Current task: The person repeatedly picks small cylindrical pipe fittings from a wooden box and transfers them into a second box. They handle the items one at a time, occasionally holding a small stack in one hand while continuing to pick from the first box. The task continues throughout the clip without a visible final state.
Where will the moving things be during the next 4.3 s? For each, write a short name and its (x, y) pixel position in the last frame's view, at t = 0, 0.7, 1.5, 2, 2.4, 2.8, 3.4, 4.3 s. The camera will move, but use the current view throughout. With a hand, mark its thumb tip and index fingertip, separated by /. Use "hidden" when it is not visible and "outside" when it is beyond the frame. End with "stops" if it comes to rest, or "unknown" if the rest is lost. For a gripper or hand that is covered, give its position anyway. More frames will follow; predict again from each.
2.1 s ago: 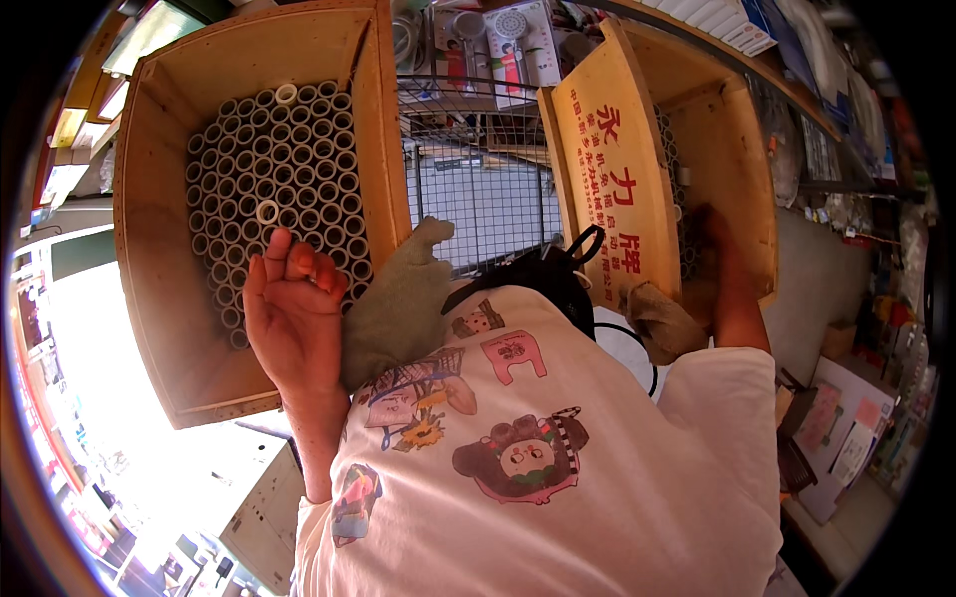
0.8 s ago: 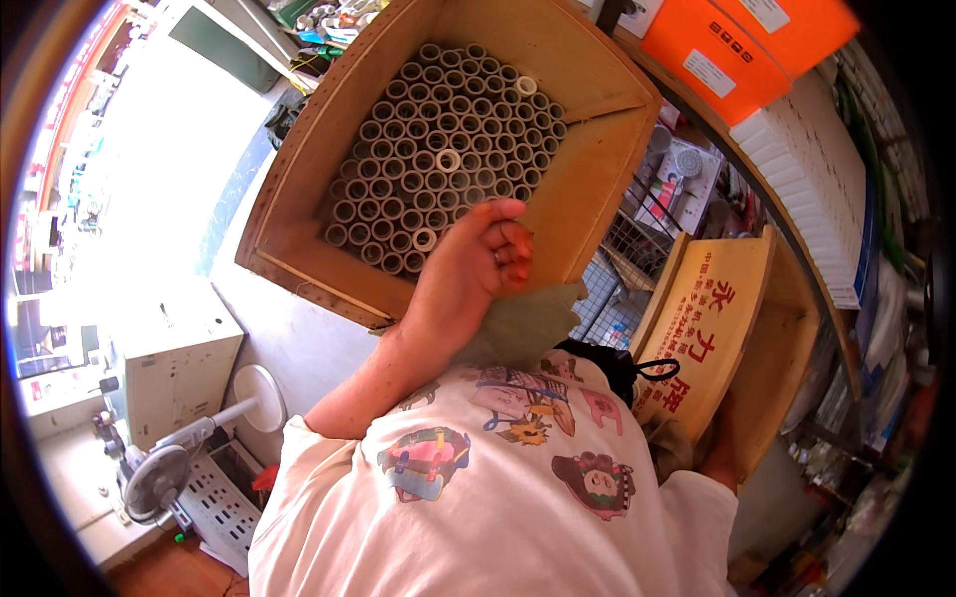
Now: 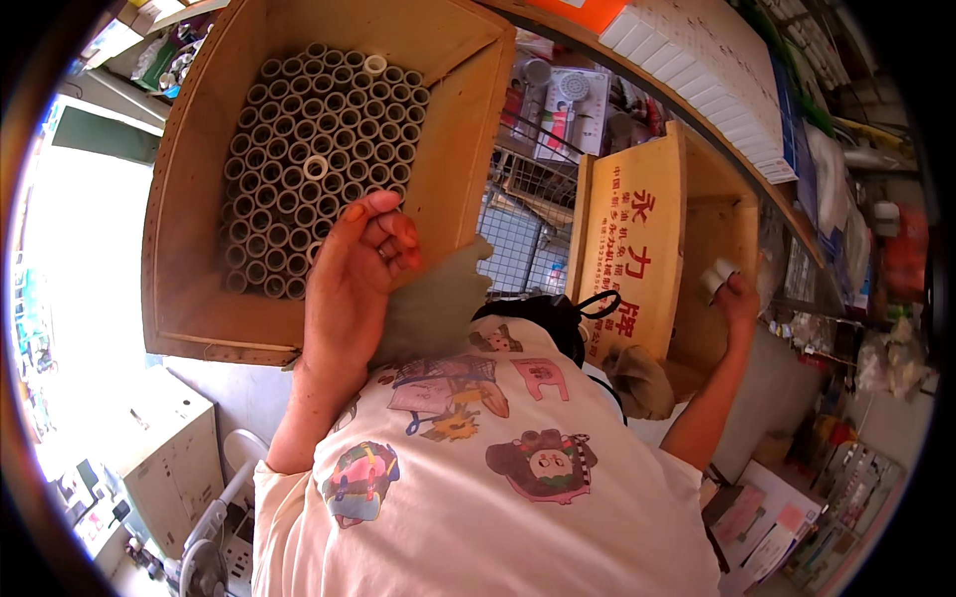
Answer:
short grey plastic pipe coupling: (726, 270) (368, 182) (360, 191) (360, 176) (362, 137) (283, 132) hidden hidden
short grey plastic pipe coupling: (714, 282) (379, 227) (376, 243) (377, 242) (376, 244) (382, 256) (364, 273) (357, 273)
short grey plastic pipe coupling: hidden (390, 268) (387, 294) (388, 298) (387, 300) (388, 309) (366, 323) (359, 323)
short grey plastic pipe coupling: hidden hidden hidden (403, 264) (401, 264) (404, 274) (380, 290) (370, 289)
short grey plastic pipe coupling: hidden hidden hidden hidden (384, 207) (381, 205) (357, 220) (349, 218)
left hand: (354, 209)/(396, 198) (341, 207)/(386, 169) (347, 212)/(393, 189) (339, 210)/(381, 182) (340, 210)/(386, 181) (341, 217)/(388, 179) (320, 227)/(371, 182) (322, 221)/(363, 180)
right hand: (723, 290)/(722, 286) (424, 243)/(398, 219) (407, 238)/(384, 218) (399, 212)/(372, 197) (390, 158)/(376, 146) (310, 131)/(293, 125) (286, 179)/(244, 191) (283, 187)/(247, 195)

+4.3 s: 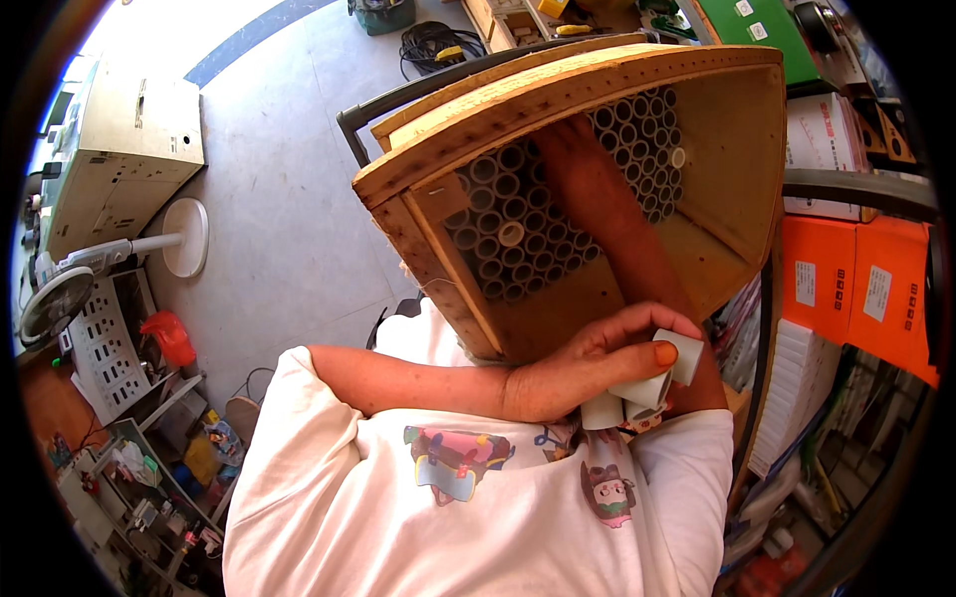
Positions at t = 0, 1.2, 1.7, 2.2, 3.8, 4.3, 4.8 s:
short grey plastic pipe coupling: (641, 387) (628, 342) (631, 344) (640, 367) (640, 356) (633, 349) (633, 338)
short grey plastic pipe coupling: (602, 410) (601, 387) (601, 392) (593, 412) (597, 407) (592, 402) (595, 397)
short grey plastic pipe coupling: (644, 410) (643, 374) (644, 374) (640, 400) (642, 394) (636, 389) (638, 381)
short grey plastic pipe coupling: (678, 357) (664, 316) (714, 295) hidden hidden hidden hidden
left hand: (677, 348)/(697, 336) (636, 296)/(668, 290) (646, 301)/(675, 303) (667, 336)/(684, 359) (663, 326)/(677, 356) (652, 317)/(671, 346) (648, 294)/(674, 334)
right hand: (556, 159)/(525, 123) (689, 317)/(684, 273) (718, 313)/(732, 272) (538, 148)/(556, 112) unknown

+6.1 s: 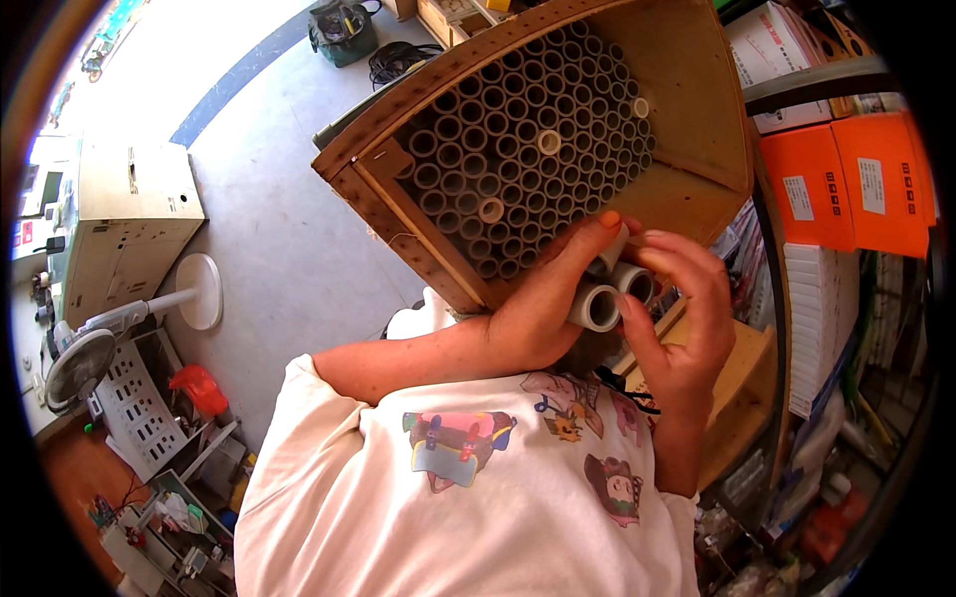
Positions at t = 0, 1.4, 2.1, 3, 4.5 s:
short grey plastic pipe coupling: (606, 251) (641, 309) (631, 302) (617, 273) (612, 266)
short grey plastic pipe coupling: (595, 306) (601, 358) (601, 354) (597, 320) (691, 184)
short grey plastic pipe coupling: (632, 282) (470, 111) hidden hidden hidden
left hand: (604, 235)/(635, 228) (667, 290)/(679, 321) (667, 290)/(679, 307) (616, 225)/(658, 255) (607, 227)/(642, 246)
right hand: (625, 291)/(650, 259) (475, 132)/(485, 94) (430, 133)/(437, 109) (551, 126)/(546, 113) (690, 197)/(701, 173)

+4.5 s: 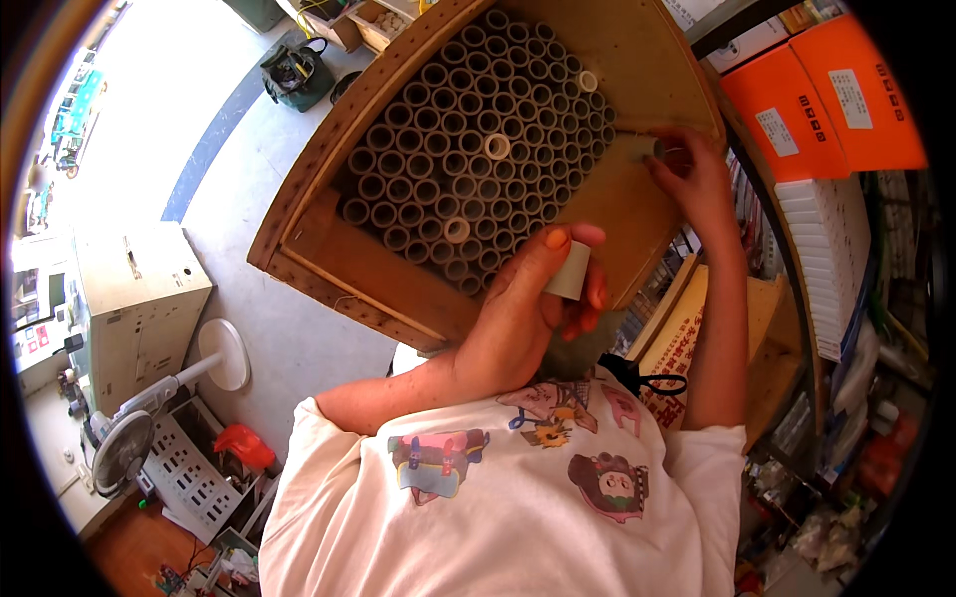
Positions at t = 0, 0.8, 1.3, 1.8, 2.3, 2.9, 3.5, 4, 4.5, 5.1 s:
short grey plastic pipe coupling: (566, 270) (573, 276) (563, 265) (585, 283) (625, 150) hidden hidden hidden hidden hidden
short grey plastic pipe coupling: (653, 149) (610, 130) (609, 126) (614, 131) (614, 131) hidden hidden hidden hidden hidden
left hand: (548, 232)/(597, 238) (561, 239)/(605, 245) (543, 230)/(594, 233) (583, 238)/(598, 228) (603, 270)/(626, 254) (615, 280)/(642, 273) (599, 280)/(628, 270) (591, 265)/(617, 265) (587, 258)/(612, 256) (586, 248)/(612, 251)
right hand: (654, 164)/(660, 134) (629, 136)/(624, 125) (626, 132)/(620, 118) (605, 280)/(582, 242) (634, 165)/(640, 138) (608, 159)/(615, 138) (794, 259)/(793, 250) (758, 389)/(755, 386) (688, 388)/(686, 388) (681, 395)/(682, 384)

